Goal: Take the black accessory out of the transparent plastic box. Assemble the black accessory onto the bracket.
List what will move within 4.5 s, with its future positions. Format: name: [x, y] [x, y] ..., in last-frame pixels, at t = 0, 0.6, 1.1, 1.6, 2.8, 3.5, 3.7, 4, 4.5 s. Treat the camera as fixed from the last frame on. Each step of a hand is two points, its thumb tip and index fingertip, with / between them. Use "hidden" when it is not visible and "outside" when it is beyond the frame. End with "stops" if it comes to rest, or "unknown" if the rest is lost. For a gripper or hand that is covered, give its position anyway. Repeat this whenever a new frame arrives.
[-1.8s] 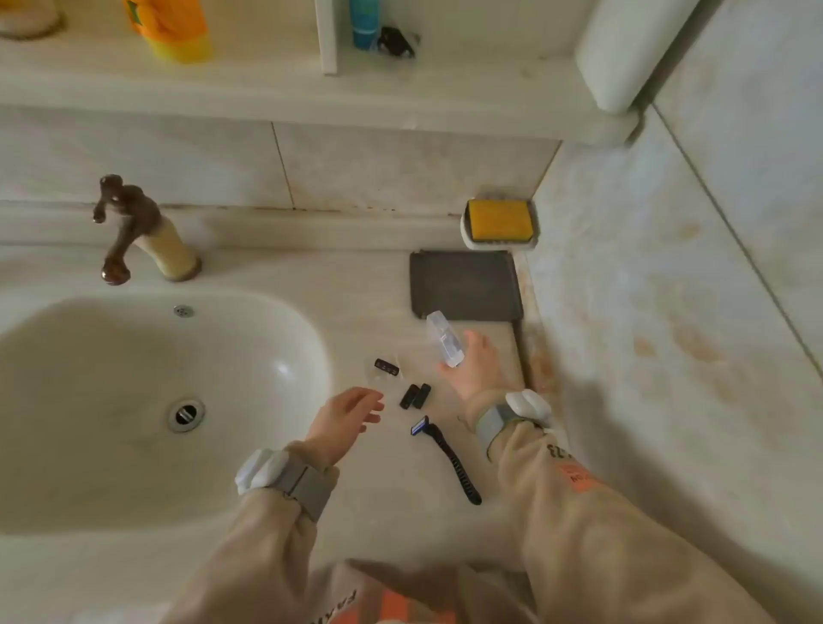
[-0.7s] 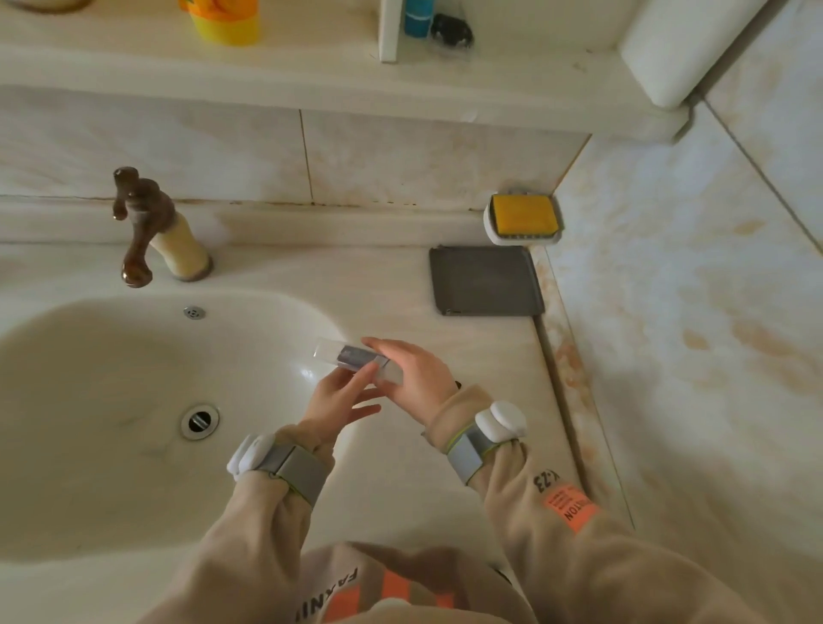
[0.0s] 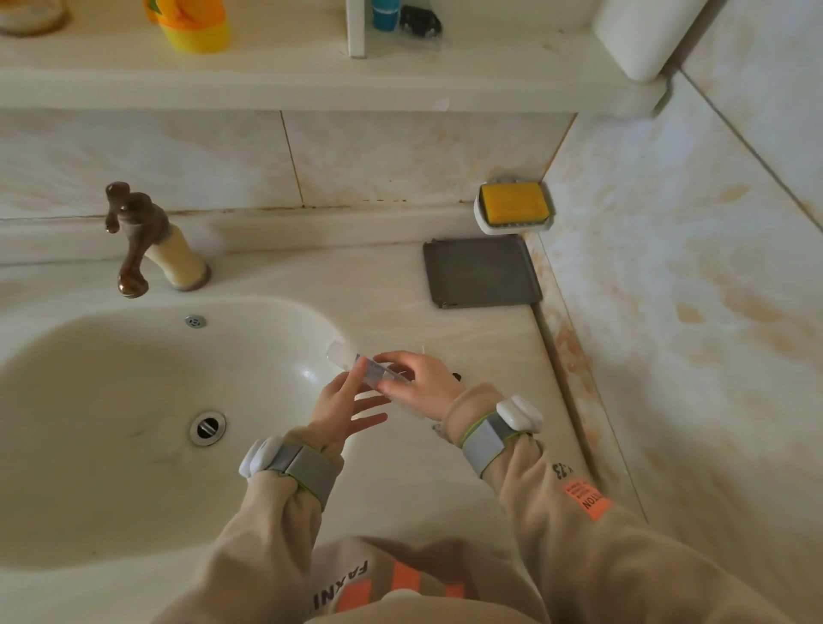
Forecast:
clear plastic razor box: [368, 368] [369, 378] [402, 376] [409, 397] [464, 351] [486, 366] [485, 366] [489, 362] [491, 361]
black razor handle: [495, 447] [495, 447] [495, 447] [495, 447] [495, 447] [495, 447] [493, 443] [481, 432] [454, 403]
razor cartridge with blue strip: [454, 416] [454, 416] [454, 416] [454, 416] [454, 416] [458, 410] [456, 409] [445, 397] [418, 375]
left hand: [366, 357]/[381, 371] [378, 363]/[371, 378] [414, 373]/[401, 375] [421, 372]/[403, 383] [430, 348]/[429, 347] [459, 411]/[461, 402] [458, 410]/[463, 401] [448, 397]/[451, 389] [420, 379]/[425, 369]
right hand: [372, 377]/[373, 357] [383, 376]/[383, 370] [402, 397]/[398, 374] [414, 395]/[405, 366] [492, 330]/[486, 320] [511, 348]/[511, 337] [509, 345]/[513, 335] [503, 340]/[514, 325] [431, 365]/[425, 396]

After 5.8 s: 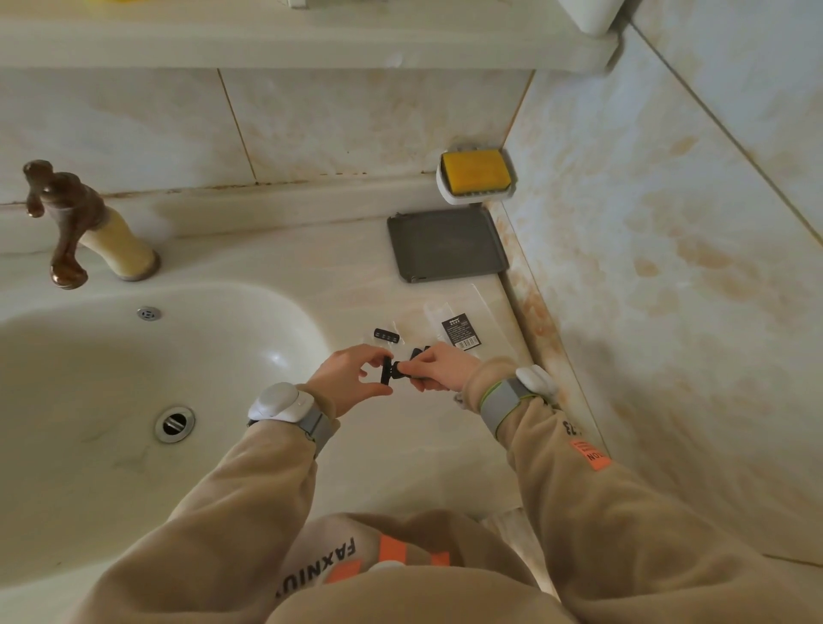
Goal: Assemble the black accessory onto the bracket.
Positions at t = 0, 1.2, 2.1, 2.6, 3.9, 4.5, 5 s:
black razor handle: [411, 371] [418, 359] [439, 342] [441, 336] [428, 347] [394, 342] [400, 337]
razor cartridge with blue strip: [386, 371] [365, 336] [400, 260] [411, 263] stops
black razor cartridge: [386, 336] [386, 336] [386, 336] [386, 336] [381, 333] [362, 346] [364, 360]
left hand: [392, 384]/[392, 352] [374, 348]/[368, 321] [416, 268]/[398, 254] [416, 273]/[398, 247] [381, 336]/[384, 332] [357, 349]/[364, 342] [365, 365]/[365, 349]
right hand: [395, 363]/[419, 387] [408, 355]/[417, 380] [425, 335]/[429, 357] [427, 330]/[432, 352] [415, 344]/[416, 367] [378, 342]/[385, 364] [374, 347]/[401, 360]

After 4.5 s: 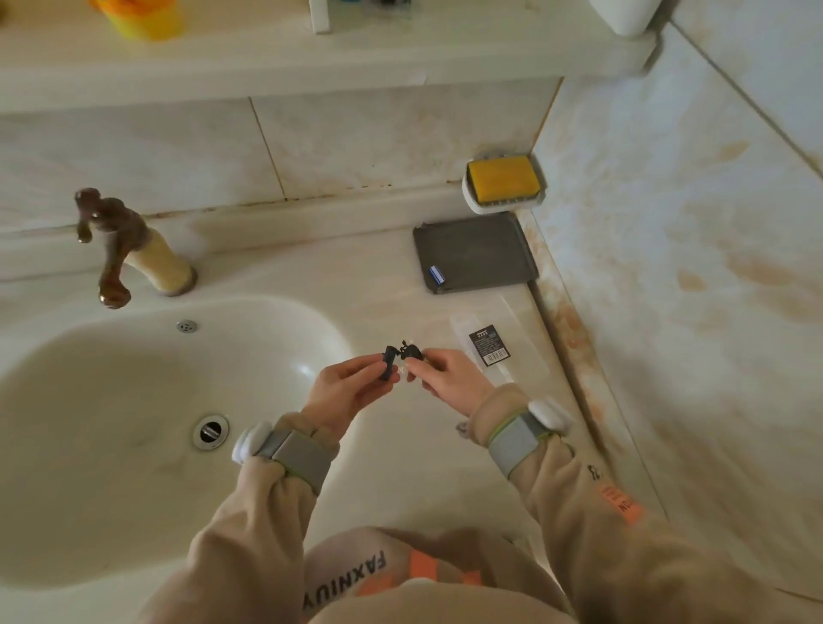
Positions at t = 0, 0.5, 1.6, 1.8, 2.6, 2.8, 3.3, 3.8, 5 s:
black razor handle: [420, 358] [426, 353] [434, 359] [434, 359] [415, 384] [414, 385] [417, 388] [420, 390] [425, 392]
black razor cartridge: [388, 362] [390, 376] [413, 393] [409, 390] [395, 386] [394, 387] [396, 390] [401, 393] [406, 395]
left hand: [383, 365]/[390, 357] [391, 381]/[391, 365] [419, 412]/[423, 372] [416, 407]/[416, 369] [404, 404]/[401, 368] [404, 405]/[399, 370] [406, 406]/[400, 374] [415, 411]/[404, 379] [420, 411]/[407, 381]
right hand: [404, 358]/[411, 380] [400, 362]/[427, 376] [415, 374]/[421, 382] [413, 364]/[423, 379] [410, 376]/[441, 400] [410, 377]/[442, 401] [412, 381]/[444, 403] [416, 384]/[450, 403] [421, 386]/[456, 402]

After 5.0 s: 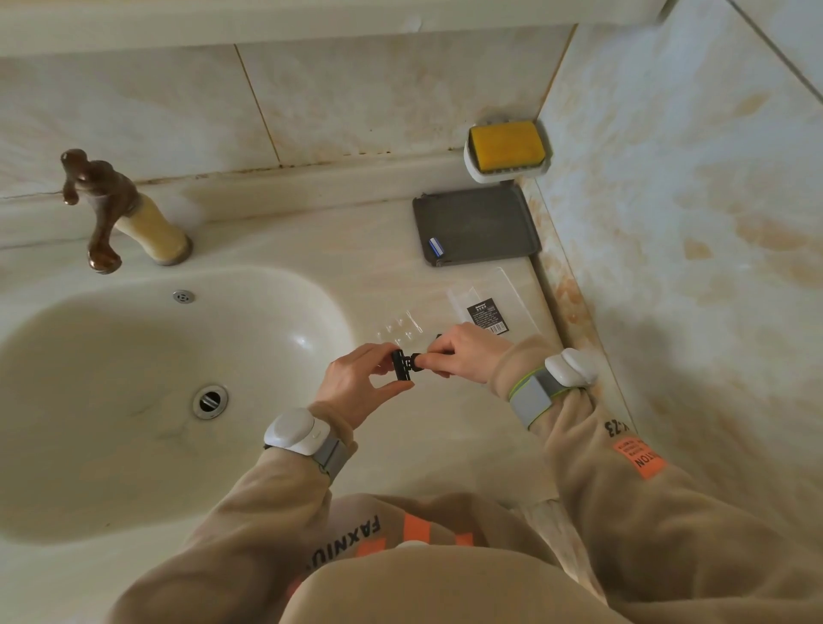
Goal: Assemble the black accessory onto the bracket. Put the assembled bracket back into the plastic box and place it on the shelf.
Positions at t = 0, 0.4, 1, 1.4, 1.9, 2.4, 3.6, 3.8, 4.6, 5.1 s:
clear plastic razor box: [487, 316] [487, 316] [487, 316] [487, 316] [487, 316] [487, 316] [487, 316] [487, 316] [454, 303] [427, 308]
black razor handle: [419, 363] [415, 367] [418, 379] [414, 368] [434, 357] [436, 354] [507, 336] [498, 328] [457, 319] [426, 321]
black razor cartridge: [400, 365] [398, 368] [401, 380] [396, 369] [394, 345] [395, 339] [490, 294] [476, 293] [436, 290] [398, 295]
left hand: [413, 381]/[401, 352] [411, 386]/[401, 353] [409, 393]/[403, 366] [405, 385]/[402, 353] [403, 361]/[401, 334] [405, 355]/[400, 327] [460, 315]/[447, 317] [472, 321]/[461, 321] [448, 329]/[446, 321] [430, 336]/[427, 331]
right hand: [415, 357]/[450, 373] [411, 361]/[446, 376] [410, 373]/[434, 395] [408, 359]/[415, 388] [410, 340]/[422, 371] [418, 339]/[429, 365] [499, 325]/[497, 326] [490, 326]/[491, 325] [450, 311]/[455, 319] [426, 315]/[426, 309]

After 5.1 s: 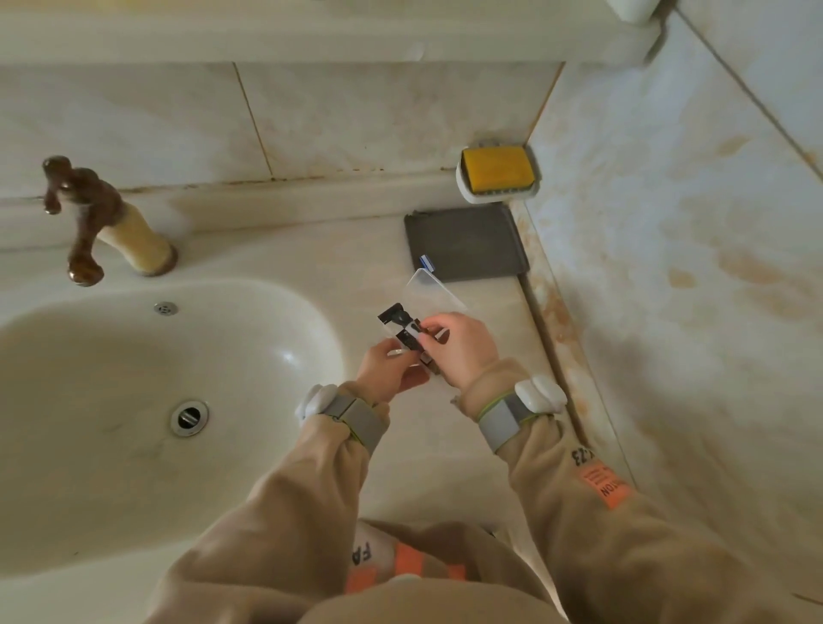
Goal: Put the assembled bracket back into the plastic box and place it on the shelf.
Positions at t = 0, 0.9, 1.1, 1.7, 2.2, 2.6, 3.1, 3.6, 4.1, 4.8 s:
clear plastic razor box: [419, 327] [400, 339] [402, 336] [394, 325] [398, 299] [464, 146] [525, 9] outside outside outside
black razor handle: [418, 340] [405, 338] [408, 332] [404, 321] [410, 294] [476, 138] [539, 4] outside outside outside
black razor cartridge: [391, 313] [373, 316] [372, 315] [359, 311] [360, 286] [397, 127] outside outside outside outside
left hand: [422, 354]/[419, 350] [403, 350]/[401, 347] [402, 339]/[407, 343] [398, 331]/[400, 335] [407, 302]/[409, 308] [410, 126]/[385, 110] outside outside outside [426, 223]/[436, 225]
right hand: [419, 333]/[418, 327] [410, 343]/[417, 322] [408, 348]/[417, 314] [400, 346]/[420, 314] [409, 323]/[431, 284] [475, 180]/[500, 114] [549, 18]/outside outside [529, 3]/outside [453, 236]/[444, 230]

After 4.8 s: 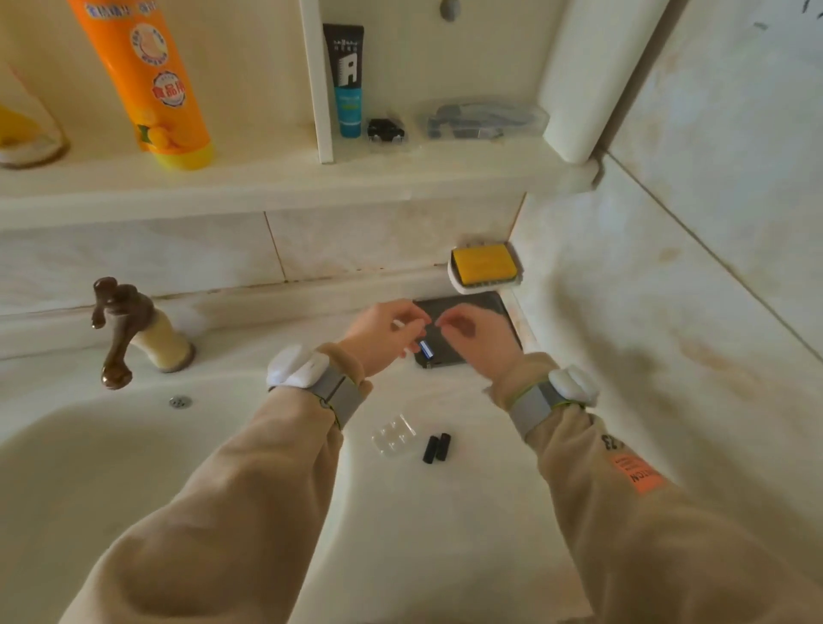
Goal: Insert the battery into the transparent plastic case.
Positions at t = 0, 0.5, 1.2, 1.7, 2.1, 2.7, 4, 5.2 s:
black razor cartridge: [431, 449] [428, 454] [405, 434] [397, 447] [411, 445] [403, 447] [405, 455] [415, 441]
small clear cartridge holder: [393, 434] [393, 434] [390, 443] [385, 453] [398, 450] [397, 453] [399, 460] [406, 441]
left hand: [421, 323]/[429, 324] [398, 453]/[386, 419] [405, 466]/[398, 430] [409, 473]/[405, 435] [416, 473]/[416, 434] [412, 471]/[420, 432] [408, 480]/[420, 439] [414, 460]/[414, 417]
right hand: [446, 331]/[438, 326] [422, 466]/[431, 438] [400, 449]/[402, 420] [400, 464]/[394, 428] [413, 461]/[403, 429] [410, 458]/[400, 425] [410, 468]/[405, 439] [422, 433]/[418, 424]

